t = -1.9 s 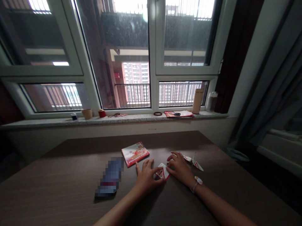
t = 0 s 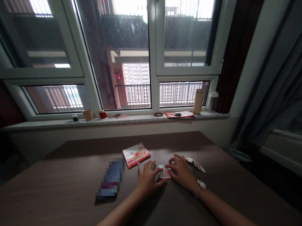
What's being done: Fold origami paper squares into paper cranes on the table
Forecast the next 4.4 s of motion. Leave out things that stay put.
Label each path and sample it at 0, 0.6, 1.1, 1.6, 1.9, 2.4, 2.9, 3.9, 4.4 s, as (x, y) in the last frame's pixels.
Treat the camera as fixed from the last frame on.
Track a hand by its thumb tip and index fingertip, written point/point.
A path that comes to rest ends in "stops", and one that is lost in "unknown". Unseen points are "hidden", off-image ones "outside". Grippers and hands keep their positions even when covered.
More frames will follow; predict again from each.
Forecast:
left hand: (165, 182)/(163, 171) (164, 178)/(162, 172) (162, 175)/(161, 173) (162, 179)/(162, 172) (162, 179)/(162, 175) (162, 180)/(165, 175) (161, 177)/(163, 171) stops
right hand: (169, 171)/(165, 167) (171, 171)/(165, 171) (166, 178)/(165, 176) (168, 172)/(166, 173) (170, 166)/(170, 167) (169, 168)/(167, 166) (170, 168)/(166, 166) (168, 171)/(162, 172) (168, 170)/(164, 172)

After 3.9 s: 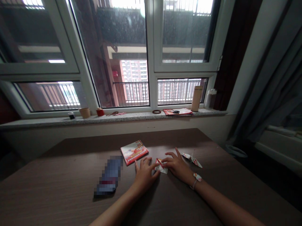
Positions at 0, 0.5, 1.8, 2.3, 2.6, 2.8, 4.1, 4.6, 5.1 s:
right hand: (166, 167)/(160, 168) (166, 166)/(161, 168) (164, 169)/(161, 170) (163, 170)/(161, 170) stops

